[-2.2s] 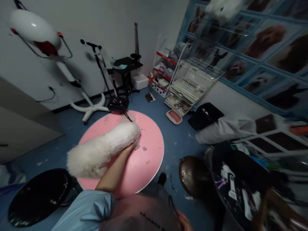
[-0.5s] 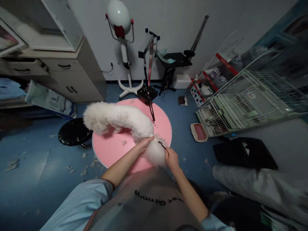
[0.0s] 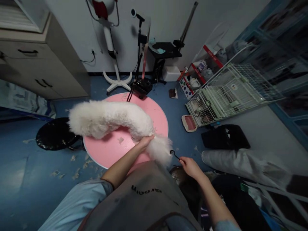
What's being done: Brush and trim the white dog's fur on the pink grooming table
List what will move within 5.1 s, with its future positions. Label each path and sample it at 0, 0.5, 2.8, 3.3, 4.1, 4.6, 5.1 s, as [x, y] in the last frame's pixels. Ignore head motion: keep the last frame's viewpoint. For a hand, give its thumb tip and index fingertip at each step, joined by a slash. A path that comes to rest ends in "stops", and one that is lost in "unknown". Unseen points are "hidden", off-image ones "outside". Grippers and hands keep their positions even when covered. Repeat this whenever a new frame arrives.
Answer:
small black grooming brush: [175, 155] [158, 135] [162, 139] [160, 152] [160, 138] [165, 152] [168, 146]
right hand: [180, 160]/[178, 163] [166, 142]/[163, 140] [164, 145]/[163, 143] [163, 155]/[162, 154] [163, 142]/[160, 140] [167, 155]/[165, 154] [168, 146]/[166, 147]

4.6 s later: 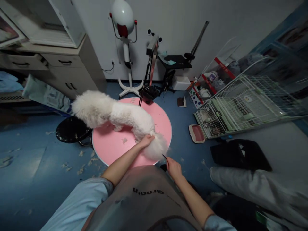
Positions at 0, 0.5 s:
small black grooming brush: [165, 158] [169, 152]
right hand: [167, 161]/[165, 160] [168, 151]/[167, 152]

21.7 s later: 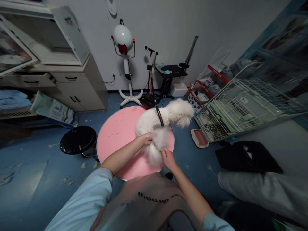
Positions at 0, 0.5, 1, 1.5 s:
small black grooming brush: [161, 146] [176, 174] [165, 160] [179, 161]
right hand: [162, 150]/[162, 155] [178, 174]/[178, 178] [166, 160]/[164, 159] [182, 166]/[179, 170]

